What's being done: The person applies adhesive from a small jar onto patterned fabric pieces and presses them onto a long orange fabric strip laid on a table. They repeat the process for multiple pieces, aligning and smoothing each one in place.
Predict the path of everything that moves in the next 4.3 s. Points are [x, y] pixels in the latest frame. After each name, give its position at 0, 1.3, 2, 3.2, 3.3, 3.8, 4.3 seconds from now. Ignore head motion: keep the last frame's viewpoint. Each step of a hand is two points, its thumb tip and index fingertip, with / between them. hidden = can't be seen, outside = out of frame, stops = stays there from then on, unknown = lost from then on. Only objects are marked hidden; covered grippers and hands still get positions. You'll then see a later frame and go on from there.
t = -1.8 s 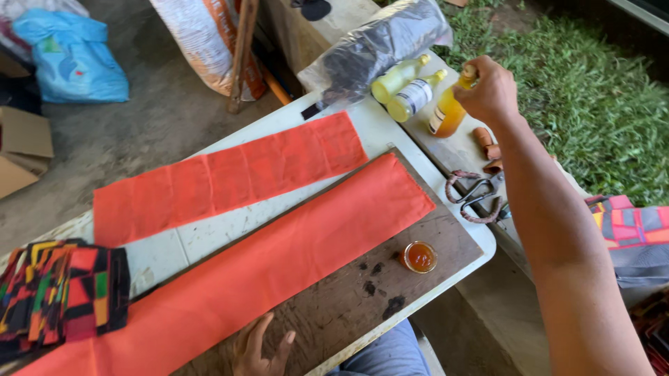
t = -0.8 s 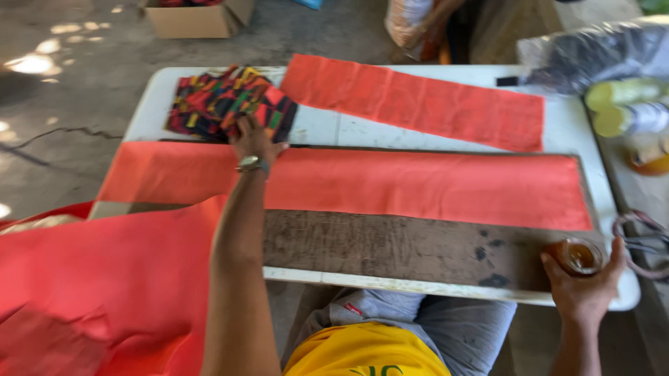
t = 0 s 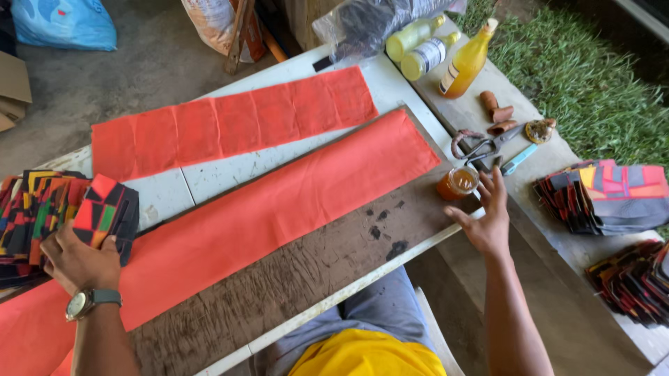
multicolored patchwork fabric piece: [107, 214] [367, 184] [394, 208] [410, 221] [407, 221] [413, 221] [429, 221]
left hand: [107, 240]/[73, 230] [360, 185]/[360, 172] [389, 203]/[392, 191] [404, 216]/[414, 205] [402, 214]/[411, 203] [408, 219]/[420, 201] [417, 218]/[434, 213]
right hand: [449, 208]/[499, 171] [452, 182]/[478, 141] [474, 195]/[490, 159] [492, 209]/[478, 170] [491, 209]/[477, 171] [498, 214]/[484, 189] [453, 220]/[472, 189]

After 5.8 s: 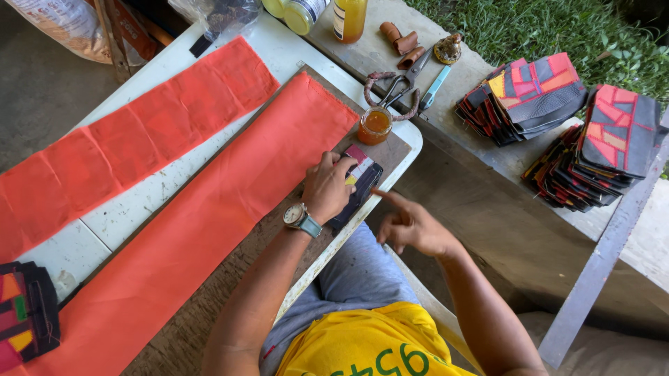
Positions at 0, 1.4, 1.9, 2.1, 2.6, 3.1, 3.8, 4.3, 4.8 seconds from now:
multicolored patchwork fabric piece: [358, 183] [329, 180] [333, 177] [333, 179] [352, 180] [361, 180] [354, 186] [353, 185] [341, 206]
left hand: [353, 188]/[352, 160] [314, 202]/[306, 185] [337, 211]/[347, 194] [337, 211]/[344, 192] [368, 195]/[357, 193] [353, 201]/[363, 186] [332, 204]/[356, 187] [332, 201]/[356, 186] [342, 264]/[346, 223]
right hand: [385, 234]/[369, 188] [384, 248]/[384, 184] [374, 255]/[364, 197] [378, 257]/[360, 209] [399, 143]/[375, 124] [418, 151]/[391, 124] [391, 237]/[379, 179] [362, 271]/[336, 227] [392, 150]/[391, 127]

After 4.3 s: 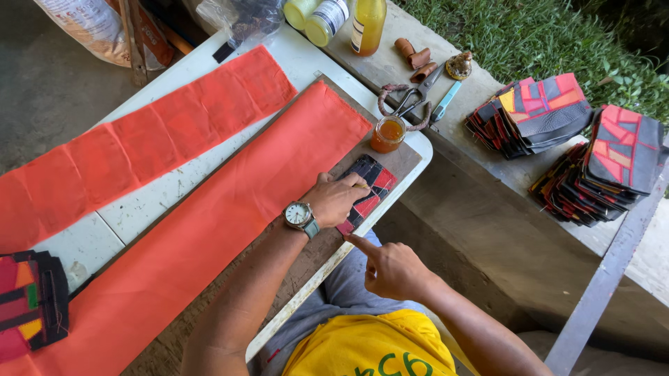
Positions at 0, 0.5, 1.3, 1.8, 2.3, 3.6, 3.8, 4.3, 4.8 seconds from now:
multicolored patchwork fabric piece: [365, 190] [354, 209] [359, 196] [361, 192] [355, 191] [343, 190] [342, 190] [329, 179] [326, 179]
left hand: [345, 205]/[368, 191] [353, 266]/[358, 226] [359, 203]/[330, 188] [352, 189]/[329, 152] [347, 188]/[338, 166] [341, 193]/[334, 187] [340, 194]/[337, 197] [334, 187]/[326, 176] [328, 184]/[317, 165]
right hand: [373, 273]/[349, 230] [407, 157]/[407, 135] [430, 163]/[436, 143] [408, 211]/[396, 174] [390, 261]/[368, 232] [379, 255]/[357, 221] [389, 234]/[375, 200] [349, 226]/[334, 200] [410, 166]/[395, 137]

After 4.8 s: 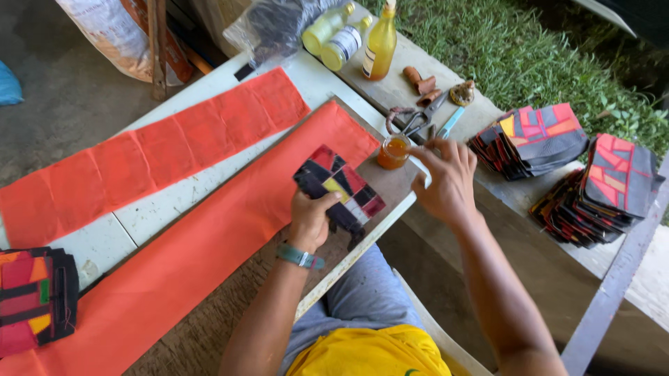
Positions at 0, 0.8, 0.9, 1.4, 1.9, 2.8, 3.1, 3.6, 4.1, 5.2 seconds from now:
multicolored patchwork fabric piece: [338, 190] [356, 192] [356, 191] [357, 192] [356, 193] [338, 196] [321, 154] [333, 148] [334, 142] [338, 140]
left hand: [339, 194]/[329, 177] [353, 198]/[348, 194] [353, 197]/[349, 192] [354, 197]/[349, 192] [353, 196]/[347, 191] [310, 196]/[291, 169] [302, 144]/[285, 126] [317, 134]/[303, 126] [315, 140]/[300, 129] [318, 136]/[311, 118]
right hand: [419, 179]/[405, 151] [437, 190]/[425, 172] [426, 217]/[415, 184] [404, 226]/[390, 200] [386, 257]/[370, 222] [357, 206]/[381, 169] [372, 209]/[412, 172] [359, 221]/[381, 184] [335, 197]/[347, 157] [342, 198]/[349, 163]

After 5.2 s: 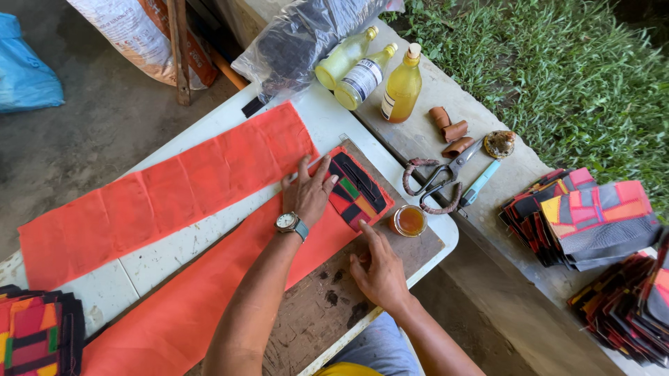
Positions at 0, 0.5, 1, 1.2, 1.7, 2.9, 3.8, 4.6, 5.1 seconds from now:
small glass jar of amber adhesive: [409, 220] [409, 220] [409, 221] [410, 225] [412, 230] [412, 230] [412, 230] [433, 228] [460, 231]
left hand: [334, 177]/[327, 154] [335, 173]/[357, 176] [322, 150]/[339, 163] [301, 138]/[319, 147] [283, 161]/[319, 158] [273, 184]/[310, 177] [343, 172]/[360, 184] [348, 112]/[361, 126] [392, 144]/[400, 160]
right hand: [355, 260]/[364, 222] [400, 243]/[462, 212] [394, 231]/[447, 194] [392, 234]/[442, 196] [328, 267]/[362, 228] [319, 295]/[341, 252] [431, 232]/[468, 206] [415, 241]/[473, 198] [438, 244]/[506, 206]

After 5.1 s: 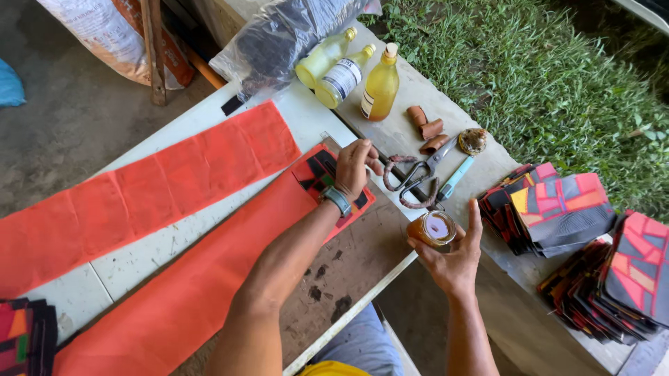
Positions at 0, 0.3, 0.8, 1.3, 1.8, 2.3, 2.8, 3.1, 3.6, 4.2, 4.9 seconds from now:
small glass jar of amber adhesive: [433, 230] [440, 250] [441, 252] [452, 233] [450, 237] [447, 241] [437, 218] [429, 212] [423, 218] stops
scissors with wrapped handles: [417, 174] [417, 174] [417, 174] [420, 179] [407, 164] stops
brown wooden work board: [303, 313] [303, 313] [303, 313] [303, 313] [303, 313] [258, 342] [241, 350] stops
left hand: [366, 146]/[375, 162] [371, 159]/[379, 173] [333, 174]/[345, 187] [407, 196]/[393, 164] [387, 170]/[385, 151] [354, 340]/[362, 298] [339, 337]/[342, 307] [337, 338]/[339, 309] [335, 341]/[335, 308] [338, 338]/[338, 309] [247, 313]/[227, 300]
right hand: [413, 243]/[476, 204] [417, 258]/[482, 214] [419, 256]/[487, 214] [430, 242]/[492, 203] [429, 244]/[488, 207] [426, 249]/[487, 210] [414, 230]/[469, 193] [408, 225]/[459, 188] [342, 192]/[328, 180] [316, 115]/[300, 116] [324, 220]/[319, 199]

